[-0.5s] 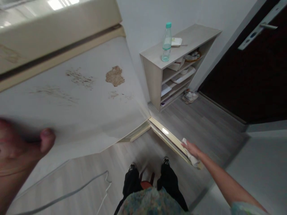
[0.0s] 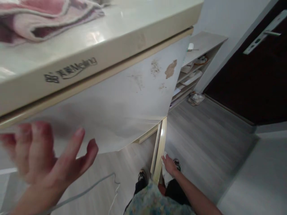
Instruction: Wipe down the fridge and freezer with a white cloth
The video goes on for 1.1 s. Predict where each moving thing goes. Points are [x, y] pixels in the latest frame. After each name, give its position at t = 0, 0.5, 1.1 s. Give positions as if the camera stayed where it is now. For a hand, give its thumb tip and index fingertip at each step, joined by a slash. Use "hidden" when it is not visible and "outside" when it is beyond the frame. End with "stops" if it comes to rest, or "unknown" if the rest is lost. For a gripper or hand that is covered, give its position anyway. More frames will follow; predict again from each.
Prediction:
white cloth: [166, 170] [134, 152] [128, 169]
freezer door with cream trim: [159, 150] [147, 137] [132, 149]
right hand: [163, 157]/[164, 157] [135, 144]/[136, 144] [124, 163]/[128, 160]

